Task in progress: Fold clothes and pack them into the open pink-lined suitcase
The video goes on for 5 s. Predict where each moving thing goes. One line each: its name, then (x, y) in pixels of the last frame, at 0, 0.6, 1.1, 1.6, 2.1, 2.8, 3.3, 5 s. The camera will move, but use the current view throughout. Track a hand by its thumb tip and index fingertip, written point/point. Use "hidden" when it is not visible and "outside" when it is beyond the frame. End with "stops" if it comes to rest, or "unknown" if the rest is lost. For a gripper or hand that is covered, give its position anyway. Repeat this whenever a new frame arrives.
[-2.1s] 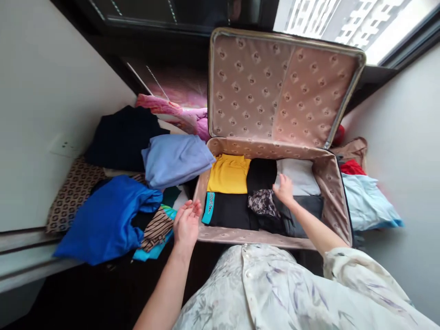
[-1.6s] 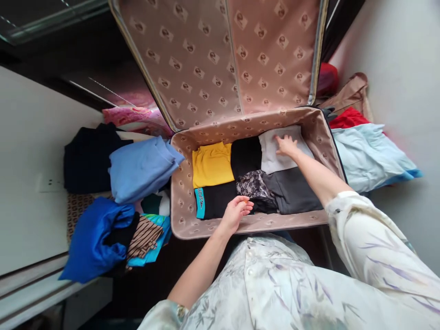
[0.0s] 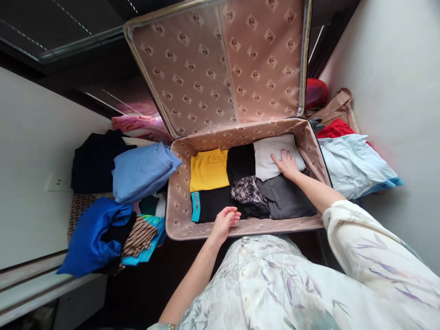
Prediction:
light gray folded garment: (277, 156) (289, 176) (289, 194) (289, 193) (288, 198) (325, 174) (363, 149) hidden
dark gray folded garment: (286, 197) (286, 197) hidden hidden hidden hidden (327, 163) hidden
black-and-white striped garment: (247, 192) (247, 192) (247, 192) (247, 192) (247, 192) (247, 192) (247, 192) (360, 154)
left hand: (238, 211)/(236, 210) (240, 207)/(239, 205) (238, 210)/(238, 208) (231, 211)/(231, 210) (235, 210)/(235, 208) (235, 209)/(235, 207) (235, 209)/(234, 207) (222, 207)/(223, 204)
right hand: (279, 168)/(272, 155) (301, 187)/(285, 175) (277, 167)/(277, 161) (285, 186)/(277, 178) (281, 190)/(275, 176) unknown

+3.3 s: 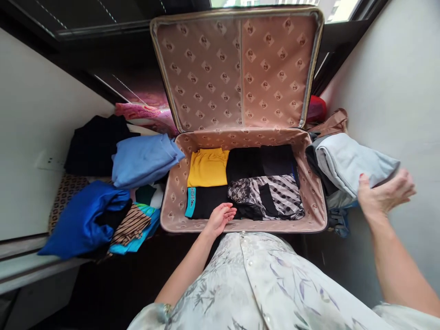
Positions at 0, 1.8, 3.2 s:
black-and-white striped garment: (267, 197) (351, 167) (332, 166)
left hand: (232, 207)/(231, 205) (219, 204)/(220, 201) (216, 185)/(220, 177)
right hand: (352, 175)/(387, 163) (331, 192)/(342, 173) (255, 180)/(257, 180)

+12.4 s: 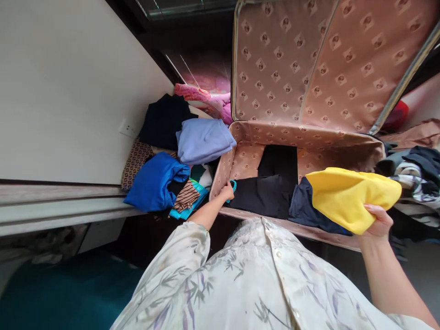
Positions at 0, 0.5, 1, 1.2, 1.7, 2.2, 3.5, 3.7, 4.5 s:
yellow folded garment: (351, 197) (337, 194) (266, 186) (264, 188) (253, 159) stops
navy shorts with blue stripe: (306, 207) (306, 207) (306, 207) (306, 207) (306, 207) (306, 207) (306, 207) (306, 207) (315, 204)
left hand: (235, 199)/(229, 183) (230, 189)/(234, 177) unknown
right hand: (363, 206)/(366, 196) (347, 204)/(347, 191) (285, 191)/(280, 184) (279, 191)/(276, 183) (262, 167)/(270, 158) (265, 172)/(271, 163) (257, 172)/(259, 162) (270, 174)/(271, 162) (322, 192)/(321, 184)

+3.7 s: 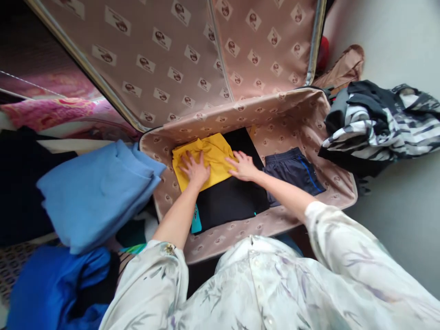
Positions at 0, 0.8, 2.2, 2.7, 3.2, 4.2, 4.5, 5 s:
black-and-white striped garment: (382, 126) (382, 126) (382, 126) (382, 126) (382, 126) (377, 128) outside (320, 171)
black garment with teal waistband: (223, 204) (223, 204) (226, 200) (223, 203) (228, 208) (223, 216) stops
black folded pants: (244, 149) (244, 149) (244, 149) (249, 158) (254, 167) (252, 154) stops
navy shorts with blue stripe: (293, 173) (289, 180) (283, 141) (288, 143) stops
left hand: (211, 167)/(203, 154) (230, 223)/(227, 210) (255, 210)/(252, 185) (244, 210)/(248, 189) (258, 212)/(267, 198) (282, 209)/(282, 198) (303, 214)/(287, 186) (276, 188)/(263, 175)
right hand: (233, 172)/(228, 159) (289, 163)/(285, 155) (274, 146)/(275, 132) unknown

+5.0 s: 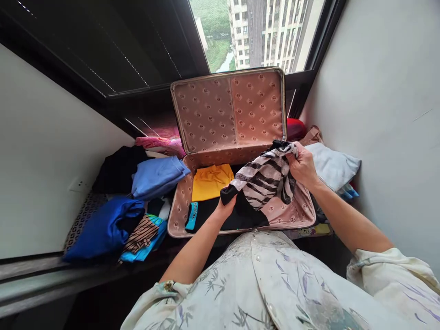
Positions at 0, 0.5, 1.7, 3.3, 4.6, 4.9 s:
black-and-white striped garment: (264, 177) (250, 200) (257, 204) (255, 207) (262, 209) (262, 209)
left hand: (241, 185)/(238, 181) (230, 191)/(233, 195) (236, 202)/(233, 199) (231, 215)/(231, 200) (253, 212)/(254, 206) (251, 211)/(251, 206)
right hand: (283, 149)/(287, 154) (263, 182)/(266, 185) (285, 214)/(284, 205) (280, 214)/(282, 206) (305, 169)/(318, 157) (309, 170)/(313, 162)

